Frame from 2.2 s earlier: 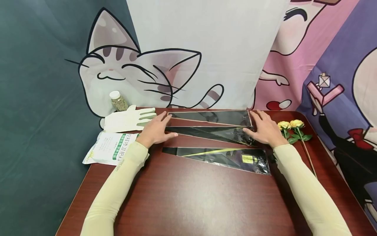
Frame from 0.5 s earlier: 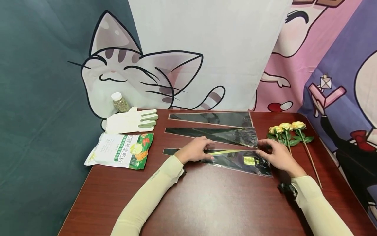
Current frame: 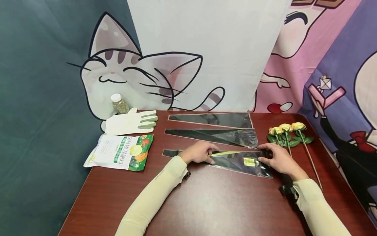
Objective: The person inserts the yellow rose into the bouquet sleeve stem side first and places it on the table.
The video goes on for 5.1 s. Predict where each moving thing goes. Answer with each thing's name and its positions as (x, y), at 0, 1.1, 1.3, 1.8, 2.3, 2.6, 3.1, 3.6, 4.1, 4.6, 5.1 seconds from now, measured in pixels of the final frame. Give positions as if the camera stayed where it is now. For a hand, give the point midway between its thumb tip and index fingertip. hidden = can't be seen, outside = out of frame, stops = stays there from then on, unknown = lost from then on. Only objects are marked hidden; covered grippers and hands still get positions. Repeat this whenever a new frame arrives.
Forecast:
black and clear bouquet sleeve: (229, 161) (227, 162) (228, 161) (228, 161) (228, 161) (229, 160) (227, 164) (213, 158) stops
left hand: (217, 158) (216, 159) (216, 159) (216, 158) (216, 158) (219, 158) (237, 160) (254, 160) (258, 162) (259, 159) (259, 158)
right hand: (259, 154) (262, 157) (263, 156) (268, 161) (268, 162) (268, 161) (267, 161) (266, 160) (265, 160) (260, 161) (258, 162)

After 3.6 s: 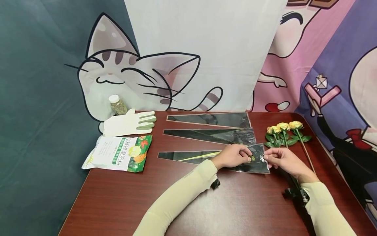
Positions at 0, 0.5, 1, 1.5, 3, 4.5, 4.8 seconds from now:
right hand: (264, 159) (263, 159) (258, 160) (256, 161) (263, 158) (283, 163) (282, 164)

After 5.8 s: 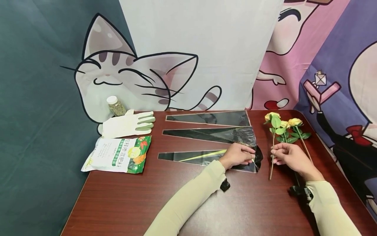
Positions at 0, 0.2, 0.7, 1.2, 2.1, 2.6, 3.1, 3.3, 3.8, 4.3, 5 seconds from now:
yellow rose: (274, 132) (274, 129) (276, 121) (280, 121) (284, 123) (285, 124) (284, 127) (283, 129) (280, 132) (279, 132) (279, 135)
left hand: (257, 156) (257, 156) (257, 157) (257, 156) (257, 151) (257, 151) (255, 149) (256, 149) (256, 147) stops
right hand: (272, 151) (271, 147) (268, 138) (270, 138) (269, 140) (268, 139) (264, 143) (263, 144) (258, 147) (262, 141) (261, 144)

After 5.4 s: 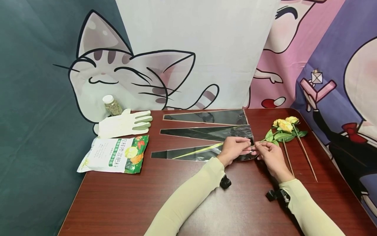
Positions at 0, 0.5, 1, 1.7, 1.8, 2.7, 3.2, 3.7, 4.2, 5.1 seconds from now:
yellow rose: (273, 136) (273, 136) (273, 137) (269, 140) (268, 140) (267, 141) (266, 141) (263, 141) (259, 143) (255, 143)
right hand: (255, 145) (257, 143) (262, 142) (257, 145) (257, 145) (258, 146) (262, 143) (261, 145) (257, 146) (254, 142)

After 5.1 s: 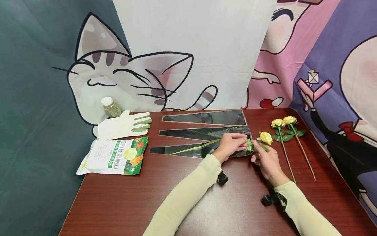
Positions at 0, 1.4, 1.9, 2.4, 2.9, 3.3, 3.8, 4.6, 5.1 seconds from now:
yellow rose: (253, 143) (250, 144) (249, 142) (250, 144) (249, 146) (248, 146) (248, 146) (247, 150) (247, 152)
right hand: (253, 142) (254, 145) (251, 146) (253, 146) (258, 145) (257, 145) (254, 147) stops

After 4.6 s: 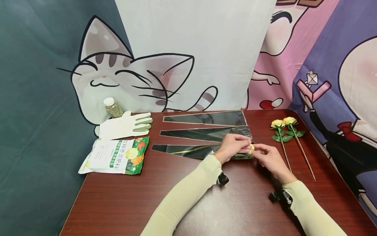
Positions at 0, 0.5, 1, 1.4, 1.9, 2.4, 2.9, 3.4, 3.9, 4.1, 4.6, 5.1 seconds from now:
black and clear bouquet sleeve: (207, 151) (208, 151) (208, 151) (209, 154) (210, 154) (210, 154) (205, 153) (203, 153) (202, 153) (201, 154) (215, 158) (215, 158)
yellow rose: (247, 149) (247, 152) (245, 153) (243, 157) (243, 157) (241, 157) (238, 154) (236, 155) stops
left hand: (252, 142) (251, 142) (252, 143) (254, 145) (255, 145) (252, 143) (240, 151) (236, 155) (234, 156) (234, 156) (233, 143) (231, 134)
right hand: (250, 150) (252, 149) (249, 152) (249, 154) (253, 150) (257, 147) (255, 148) (254, 149) (257, 147) (263, 141) (258, 134) (250, 129)

